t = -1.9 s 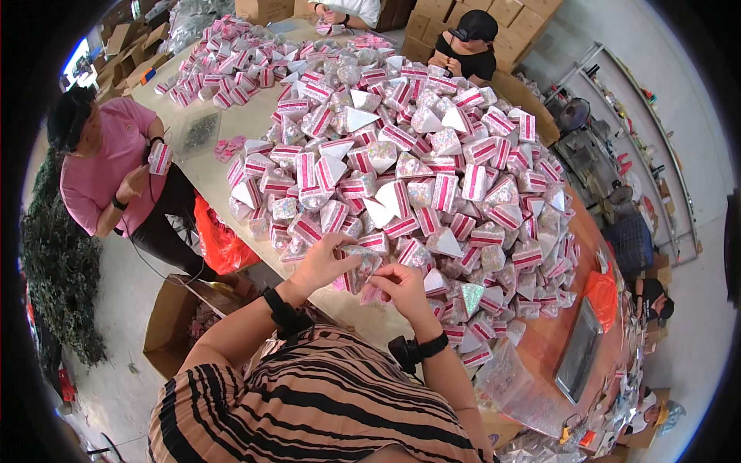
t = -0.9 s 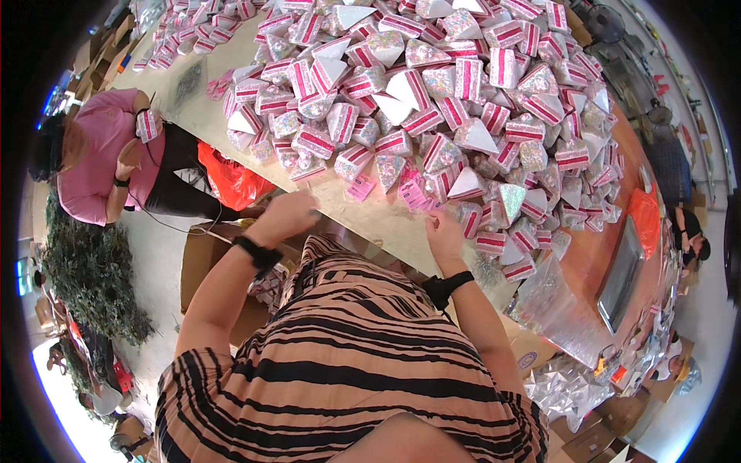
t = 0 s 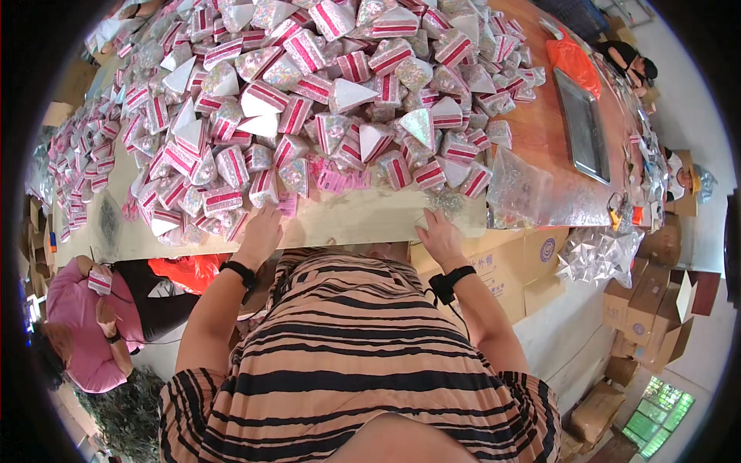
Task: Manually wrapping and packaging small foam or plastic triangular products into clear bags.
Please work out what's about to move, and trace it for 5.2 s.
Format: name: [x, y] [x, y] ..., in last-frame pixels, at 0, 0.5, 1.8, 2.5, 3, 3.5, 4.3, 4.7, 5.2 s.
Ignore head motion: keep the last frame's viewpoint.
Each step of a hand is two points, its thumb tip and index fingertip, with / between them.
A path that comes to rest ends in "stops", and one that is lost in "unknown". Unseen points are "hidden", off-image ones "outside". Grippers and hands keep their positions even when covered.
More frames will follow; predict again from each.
small pink tag: [287, 205] [287, 205] [287, 216] [316, 214] [314, 210] [315, 202] hidden hidden [353, 120]
left hand: [277, 227]/[278, 214] [272, 234]/[278, 223] [279, 227]/[274, 224] [319, 220]/[313, 214] [321, 218]/[314, 215] [320, 210]/[315, 206] [354, 170]/[347, 169] [351, 137]/[347, 141] [349, 113]/[348, 118]
right hand: [420, 226]/[425, 212] [413, 239]/[422, 217] [400, 239]/[405, 218] [386, 253]/[384, 239] [381, 246]/[382, 239] [393, 226]/[393, 223] [424, 197]/[419, 202] [415, 157]/[413, 164] [387, 106]/[383, 108]

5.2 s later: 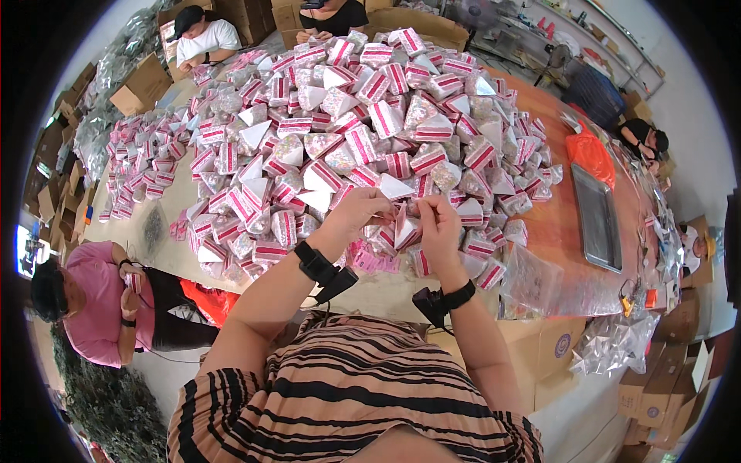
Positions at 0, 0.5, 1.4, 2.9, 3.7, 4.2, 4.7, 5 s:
glittery foam cake slice: [306, 255] [306, 255] [306, 255] [308, 251] [307, 234] [314, 232] stops
small pink tag: [394, 211] [401, 219] hidden [358, 262] [328, 235] hidden hidden hidden
left hand: [391, 205]/[390, 209] [395, 219]/[396, 214] [367, 255]/[371, 246] [313, 256]/[310, 239] [293, 219]/[314, 221] [297, 214]/[320, 219] [300, 213]/[325, 219] [302, 212]/[326, 219]
right hand: [421, 203]/[418, 205] [420, 212]/[414, 215] [389, 243]/[386, 245] [366, 266]/[366, 262] [336, 238]/[336, 234] stops

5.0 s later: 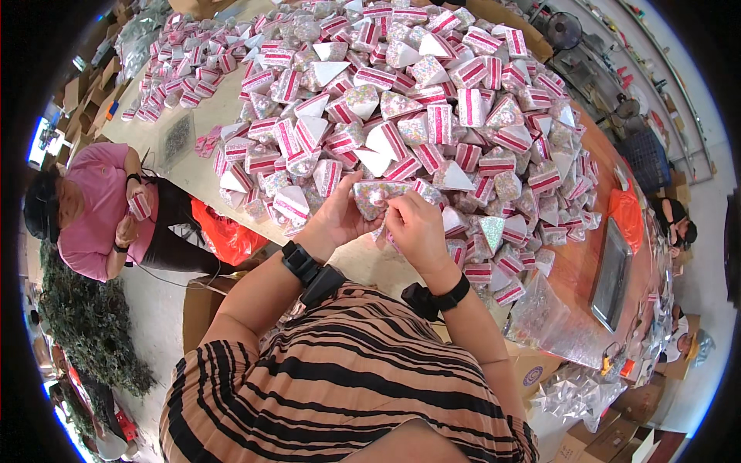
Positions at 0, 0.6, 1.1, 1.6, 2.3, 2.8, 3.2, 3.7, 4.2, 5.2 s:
glittery foam cake slice: [376, 198] [379, 200] [376, 215] [369, 235] [254, 282] hidden hidden hidden hidden hidden
small pink tag: hidden hidden hidden hidden [403, 242] [403, 242] [403, 242] [407, 247] [416, 239] [408, 224]
left hand: [360, 170]/[382, 186] [363, 174]/[379, 182] [363, 188]/[381, 200] [360, 208]/[377, 223] [260, 281]/[255, 266] [390, 266]/[394, 259] [400, 252]/[403, 244] [400, 244]/[398, 241] [415, 242]/[414, 242] [408, 233]/[405, 230]
right hand: [393, 209]/[393, 204] [391, 214]/[394, 211] [388, 231]/[390, 229] [379, 251]/[384, 248] [433, 296]/[441, 284] [414, 316]/[423, 299] [410, 323]/[415, 311] [419, 301]/[422, 300] [422, 261]/[427, 257] [418, 235]/[415, 233]

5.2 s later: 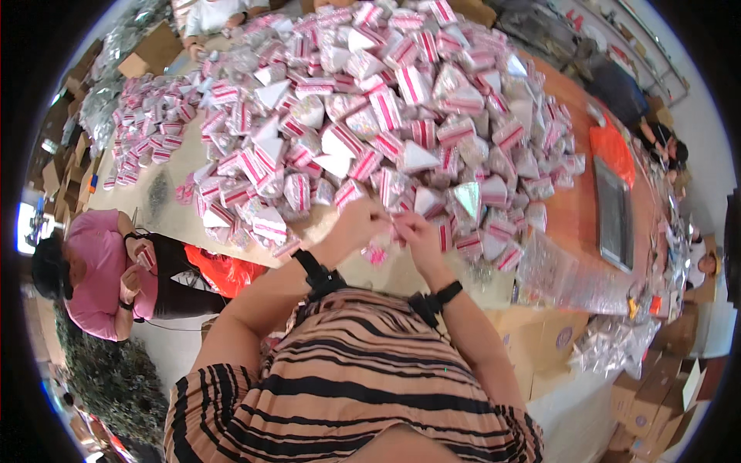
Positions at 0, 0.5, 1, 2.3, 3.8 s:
pink-striped foam cake slice: [270, 225] [270, 225] [270, 225] [257, 212] [303, 209]
small pink tag: [389, 218] hidden hidden [365, 229] hidden
left hand: [387, 225]/[384, 223] [393, 243]/[401, 239] [385, 257]/[382, 253] [292, 234]/[281, 211] [305, 208]/[303, 197]
right hand: [399, 224]/[396, 223] [400, 244]/[398, 246] [395, 254]/[396, 257] [361, 228]/[361, 225] [332, 223]/[333, 220]

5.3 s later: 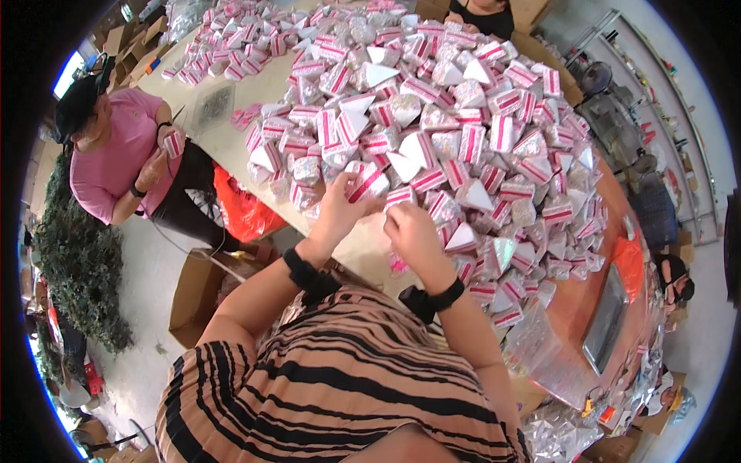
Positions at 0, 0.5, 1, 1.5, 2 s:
pink-striped foam cake slice: [366, 182] [368, 203] [317, 220] [236, 307] hidden
left hand: [376, 202]/[358, 181] [379, 215]/[369, 198] [316, 231]/[311, 226] [232, 301]/[236, 299] [271, 308]/[269, 308]
right hand: [388, 218]/[395, 218] [385, 234]/[386, 236] [371, 250]/[373, 246] [379, 279]/[380, 279] [410, 329]/[403, 321]

